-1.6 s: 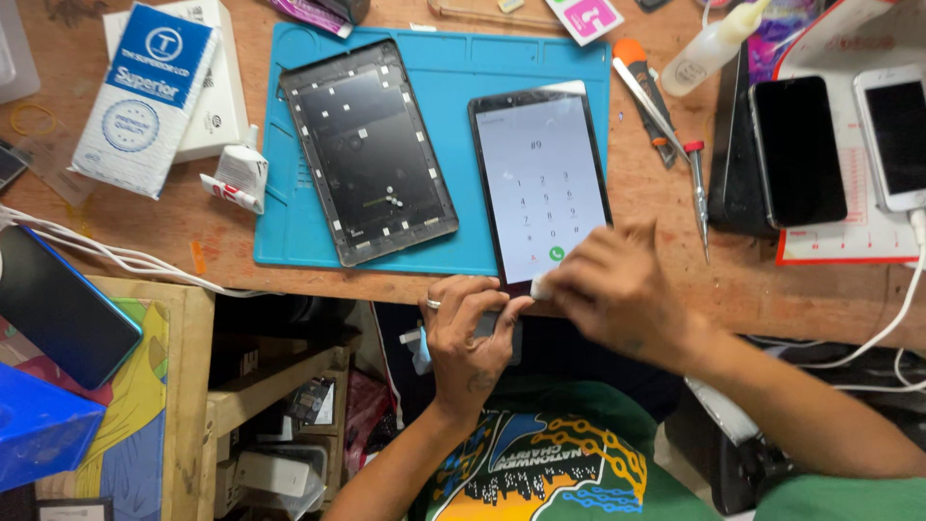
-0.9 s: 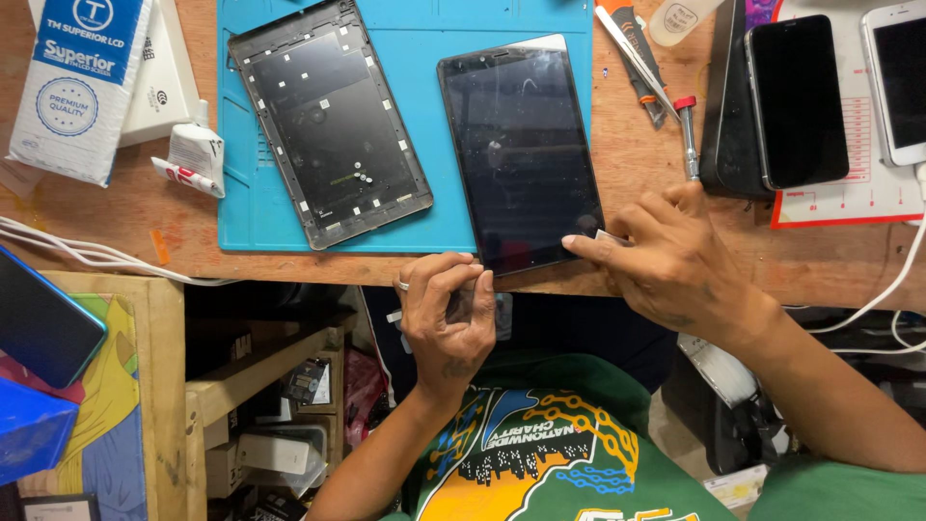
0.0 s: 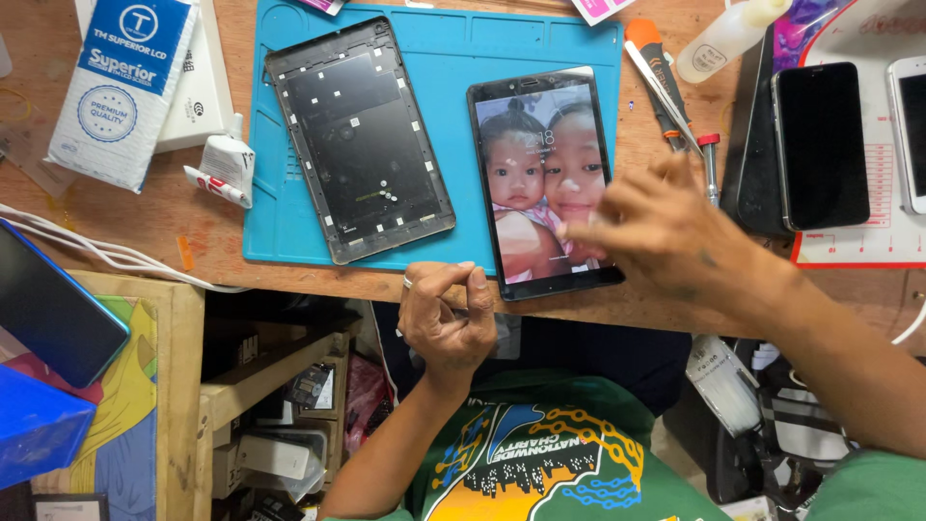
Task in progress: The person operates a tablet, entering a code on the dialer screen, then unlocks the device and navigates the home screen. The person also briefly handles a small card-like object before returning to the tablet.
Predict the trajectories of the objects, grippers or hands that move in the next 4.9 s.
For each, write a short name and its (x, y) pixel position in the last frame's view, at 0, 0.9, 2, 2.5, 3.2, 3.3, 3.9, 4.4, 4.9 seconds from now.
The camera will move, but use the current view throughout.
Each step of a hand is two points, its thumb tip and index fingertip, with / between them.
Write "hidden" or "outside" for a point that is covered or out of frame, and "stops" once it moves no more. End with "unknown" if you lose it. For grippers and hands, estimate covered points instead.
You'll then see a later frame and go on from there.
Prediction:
black tablet: (546, 184) (546, 184) (546, 184) (546, 184) (546, 184) (546, 184) (577, 202) stops
left hand: (478, 269)/(464, 268) (474, 266)/(462, 260) (486, 274)/(469, 236) (499, 274)/(470, 220) (504, 272)/(468, 214) (508, 271)/(467, 214) (532, 248)/(500, 197) (616, 257)/(528, 163) (622, 267)/(520, 158)
right hand: (598, 243)/(565, 223) (640, 210)/(608, 201) (620, 280)/(586, 256) (626, 259)/(595, 228) (647, 187)/(627, 148) (644, 197)/(624, 160) (648, 212)/(627, 182) (648, 220)/(632, 206) (644, 185)/(639, 201)

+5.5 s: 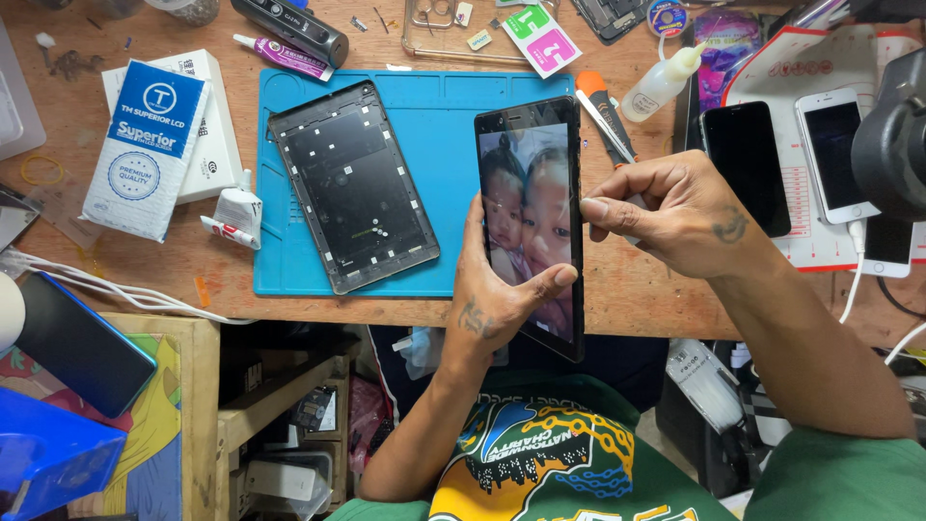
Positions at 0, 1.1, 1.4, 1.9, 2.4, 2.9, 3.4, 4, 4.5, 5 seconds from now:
black tablet: (532, 223) (532, 221) (531, 223) (535, 226) (535, 219) (474, 198) (495, 144) (472, 169) (488, 187) (493, 189)
small white card: (632, 240) (633, 233) (631, 235) (633, 235) (620, 240) hidden hidden (575, 203) stops
left hand: (574, 277)/(479, 197) (577, 272)/(474, 191) (579, 271)/(474, 187) (578, 273)/(476, 190) (581, 282)/(478, 185) (458, 222)/(510, 190) (511, 186)/(431, 147) (390, 199)/(457, 160) (402, 201)/(468, 172) (420, 194)/(482, 174)
right hand: (593, 209)/(588, 215) (597, 207)/(590, 214) (597, 208)/(589, 213) (603, 210)/(596, 217) (593, 208)/(585, 214) (555, 211)/(542, 187) (588, 227)/(553, 203) (595, 254)/(590, 203) (576, 234)/(580, 133) (572, 267)/(575, 206)

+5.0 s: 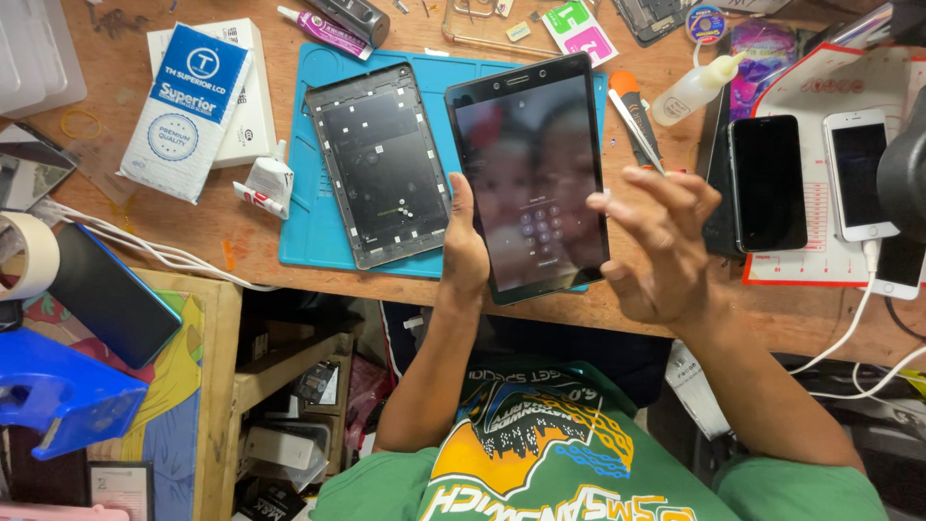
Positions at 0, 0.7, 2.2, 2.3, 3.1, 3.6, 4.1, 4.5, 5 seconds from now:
left hand: (452, 176)/(515, 162) (462, 175)/(527, 162) (467, 171)/(524, 160) (467, 170)/(522, 160) (469, 174)/(527, 162) (468, 177)/(518, 170) (477, 163)/(509, 187) (469, 165)/(496, 200) (470, 159)/(493, 183)
right hand: (603, 263)/(613, 203) (552, 262)/(552, 217) (623, 261)/(613, 226) (617, 266)/(606, 232) (646, 197)/(643, 156) (623, 194)/(618, 159) (609, 193)/(613, 155) (620, 182)/(604, 158) (610, 189)/(601, 157)

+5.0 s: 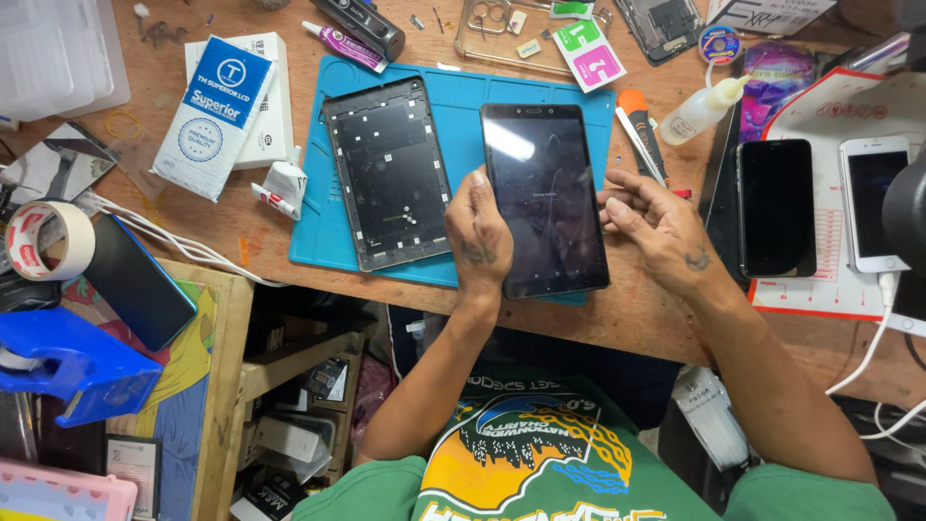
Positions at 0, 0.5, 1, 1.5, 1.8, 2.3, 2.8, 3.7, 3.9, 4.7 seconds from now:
left hand: (475, 171)/(498, 195) (517, 178)/(488, 166) (526, 205)/(489, 172) outside outside outside outside outside (419, 213)/(422, 218) (526, 244)/(482, 202)
right hand: (614, 205)/(609, 174) (614, 219)/(624, 172) (598, 224)/(628, 165) (573, 179)/(587, 116) (593, 180)/(601, 130) (595, 184)/(600, 140) (594, 191)/(602, 148) (612, 195)/(616, 159) (614, 193)/(613, 188) (607, 219)/(614, 182)

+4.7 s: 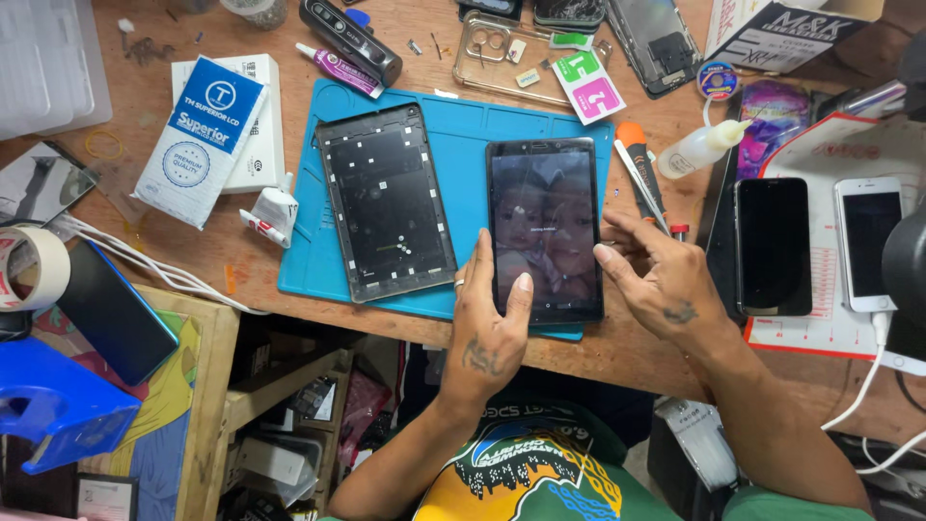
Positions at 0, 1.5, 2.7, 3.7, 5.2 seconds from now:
black tablet: (544, 232) (558, 202) (565, 208) (556, 209) (556, 216)
left hand: (525, 276)/(479, 230) (484, 218)/(509, 197) (490, 220)/(512, 204) (483, 223)/(509, 203) (484, 226)/(505, 212)
right hand: (605, 250)/(611, 211) (649, 204)/(632, 183) (651, 202)/(632, 192) (669, 216)/(636, 193) (656, 203)/(630, 192)

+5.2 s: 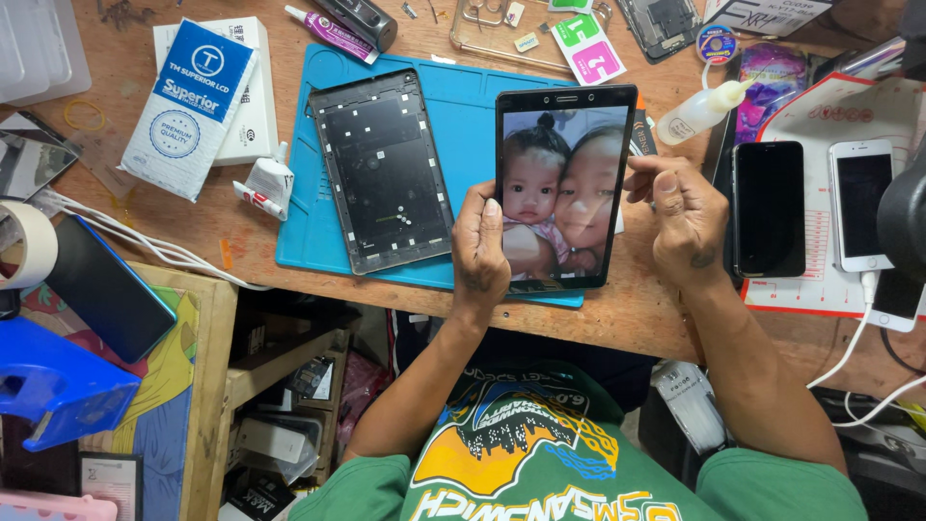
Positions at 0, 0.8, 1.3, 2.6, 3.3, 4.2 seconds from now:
right hand: (662, 173)/(634, 163) (604, 219)/(597, 193) (587, 246)/(581, 214) (557, 268)/(551, 248) (609, 205)/(605, 184) (632, 189)/(646, 153)

